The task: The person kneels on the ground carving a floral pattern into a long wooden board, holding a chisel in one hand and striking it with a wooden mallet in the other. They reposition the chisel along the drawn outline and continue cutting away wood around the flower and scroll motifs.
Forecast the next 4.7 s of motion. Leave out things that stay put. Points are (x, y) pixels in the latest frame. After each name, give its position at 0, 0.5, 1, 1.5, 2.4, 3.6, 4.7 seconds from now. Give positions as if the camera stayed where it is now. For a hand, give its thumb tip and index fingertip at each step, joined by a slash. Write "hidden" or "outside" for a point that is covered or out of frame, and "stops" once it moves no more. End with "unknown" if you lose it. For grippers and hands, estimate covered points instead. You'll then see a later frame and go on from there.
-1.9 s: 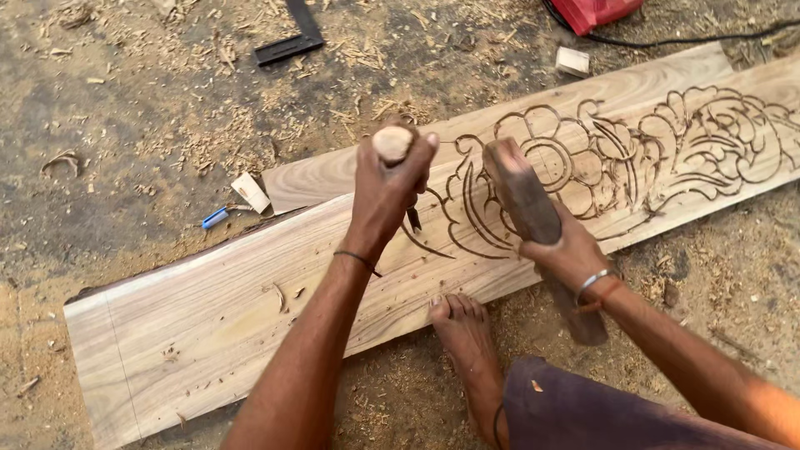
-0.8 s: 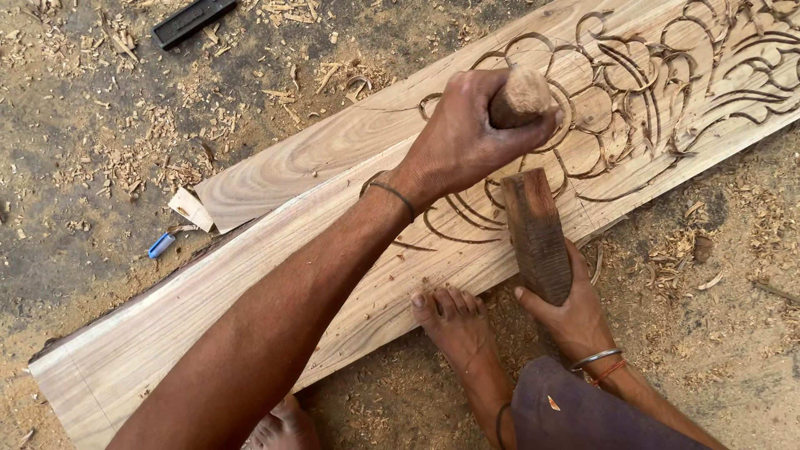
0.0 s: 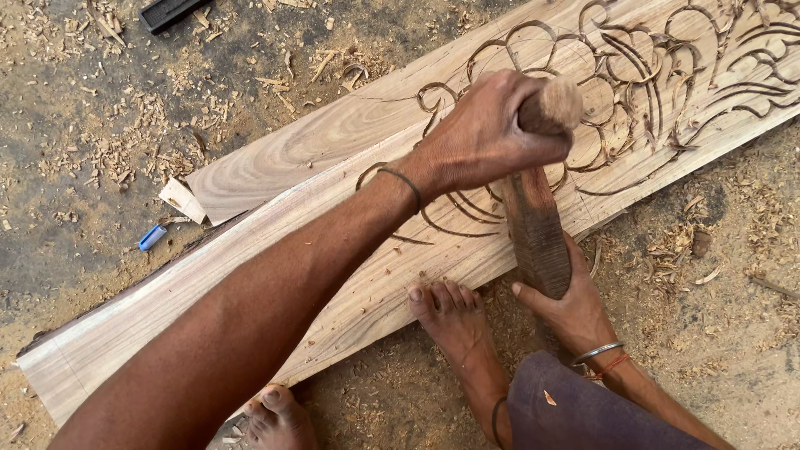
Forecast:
wood-handled chisel: (548, 109) (571, 128) (590, 151) (598, 162) (600, 149) (593, 101) (580, 40)
dark wooden mallet: (541, 250) (735, 191) (677, 156) (678, 161) (711, 245) (667, 113) (673, 33)
left hand: (567, 150)/(556, 136) (566, 170)/(556, 159) (575, 178)/(558, 174) (570, 191)/(561, 187) (576, 180)/(577, 165) (570, 131)/(569, 125) (560, 77)/(558, 67)
right hand: (514, 290)/(558, 231) (640, 219)/(728, 167) (653, 222)/(724, 143) (652, 218)/(725, 153) (679, 222)/(711, 188) (645, 184)/(687, 99) (631, 108)/(655, 87)

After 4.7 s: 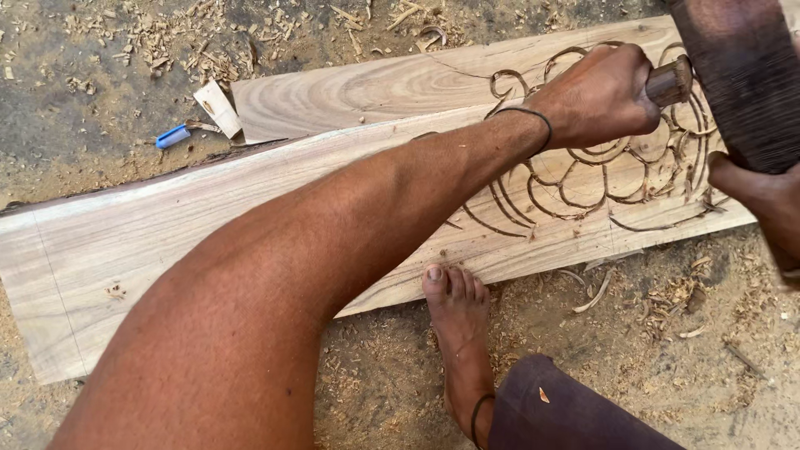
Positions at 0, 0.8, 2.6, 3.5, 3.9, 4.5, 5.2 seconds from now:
wood-handled chisel: (664, 85) (649, 43) outside outside stops
dark wooden mallet: (754, 106) (762, 45) outside outside outside outside outside
left hand: (631, 114)/(631, 103) (627, 73)/(620, 59) outside (524, 13)/(503, 37) stops
right hand: (689, 164)/(716, 152) (673, 116)/(706, 93) (658, 19)/outside (630, 27)/outside (622, 34)/outside (627, 28)/outside (426, 287)/(435, 273)

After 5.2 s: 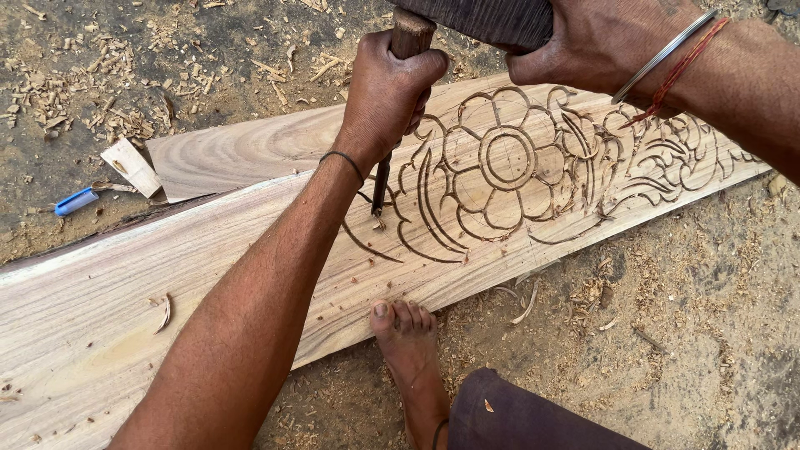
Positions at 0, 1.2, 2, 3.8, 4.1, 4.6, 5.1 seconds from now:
wood-handled chisel: (410, 40) (403, 38) (399, 46) (361, 95) (357, 97) (337, 102) (332, 110)
dark wooden mallet: (500, 20) (487, 21) outside hidden (406, 36) hidden hidden
left hand: (440, 65)/(423, 83) (426, 59)/(409, 81) (422, 64)/(410, 81) (383, 86)/(382, 101) (395, 96)/(385, 120) (374, 99)/(369, 128) (364, 106)/(368, 132)
right hand: (377, 318)/(385, 302) (388, 328)/(396, 311) (472, 79)/(487, 37) unknown

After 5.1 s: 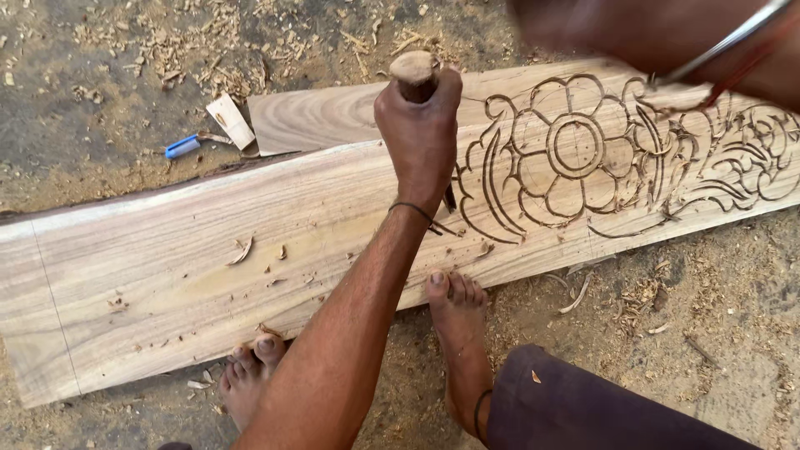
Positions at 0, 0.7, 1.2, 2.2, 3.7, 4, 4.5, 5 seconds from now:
wood-handled chisel: (416, 79) (411, 95) (411, 118) (435, 98) (417, 84) (429, 89) (428, 98) (434, 88)
dark wooden mallet: hidden (616, 49) (433, 67) hidden (499, 44) (483, 49) (458, 58) (446, 51)
left hand: (448, 77)/(448, 104) (445, 83)/(444, 119) (447, 94)/(446, 116) (468, 91)/(468, 118) (454, 80)/(448, 113) (464, 85)/(457, 122) (464, 93)/(458, 126) (471, 91)/(462, 116)
right hand: (442, 295)/(447, 290) (452, 209)/(466, 210) (515, 54)/(534, 58) (428, 288)/(443, 290) (422, 306)/(431, 313) (425, 302)/(435, 310) stops

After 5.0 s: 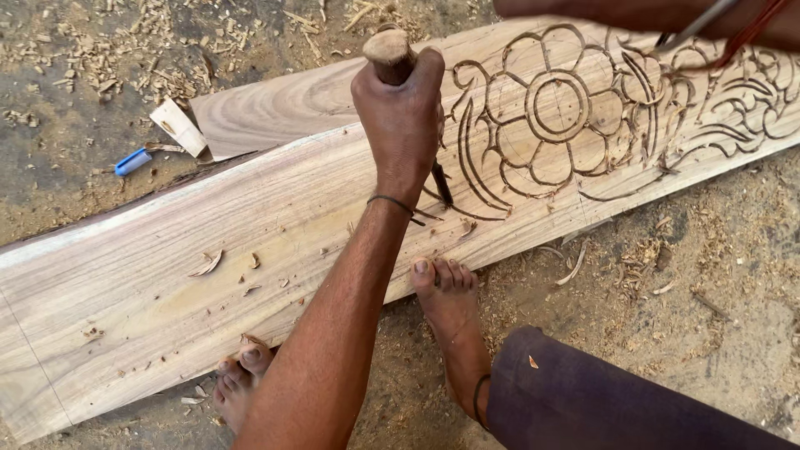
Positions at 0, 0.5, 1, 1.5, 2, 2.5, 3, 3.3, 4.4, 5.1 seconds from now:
wood-handled chisel: (391, 60) (383, 69) (333, 71) (334, 52) outside (503, 184) (523, 212) (521, 234) (539, 155) (543, 195)
dark wooden mallet: (413, 16) (400, 11) outside (555, 225) (516, 226) (524, 241) (533, 249) (537, 267) (552, 232) (606, 235)
left hand: (432, 59)/(426, 88) (422, 64)/(420, 96) (373, 46)/(383, 78) (387, 14)/(374, 26) outside/(367, 1) (561, 240)/(558, 183) (534, 228)/(529, 206) (525, 241)/(522, 219) (559, 160)/(546, 142) (546, 180)/(549, 163)
right hand: (420, 281)/(434, 285) (418, 285)/(432, 278) (552, 60)/outside (527, 241)/(550, 182) (499, 268)/(535, 215) (498, 258)/(527, 222) (501, 262)/(532, 222) (504, 267)/(535, 226) (537, 266)/(562, 234) (575, 287)/(588, 255)

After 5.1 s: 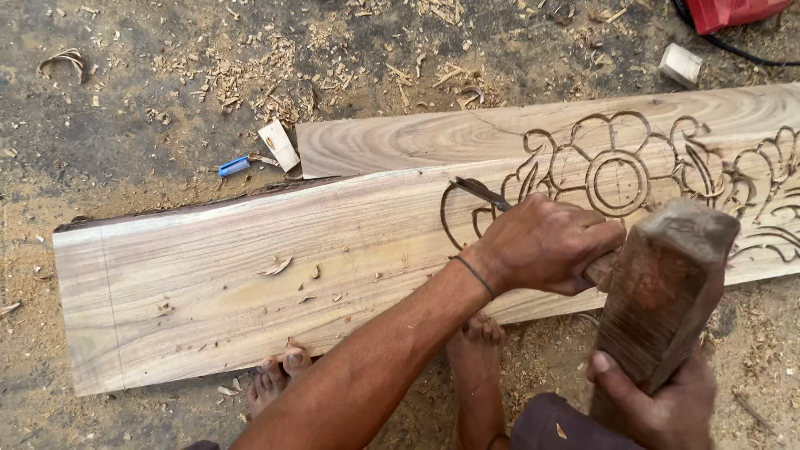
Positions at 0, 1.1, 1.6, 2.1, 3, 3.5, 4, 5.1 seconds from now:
wood-handled chisel: (596, 267) (604, 257) (616, 257) (631, 239) (640, 212) (644, 185) (638, 173) (645, 151)
dark wooden mallet: (654, 319) (659, 303) (665, 292) (725, 373) (710, 257) (739, 315) (686, 230) (730, 246)
left hand: (601, 253)/(607, 239) (626, 243)/(611, 232) (621, 232)/(608, 229) (607, 231)/(601, 232) (613, 200)/(609, 204) (612, 180)/(615, 182) (613, 162)/(613, 169) (618, 174)/(612, 172)
right hand: (614, 365)/(631, 335) (620, 340)/(629, 316) (631, 333)/(628, 320) (729, 330)/(719, 305) (700, 271)/(695, 265) (752, 253)/(716, 250) (704, 237)/(680, 246) (708, 237)/(716, 236)

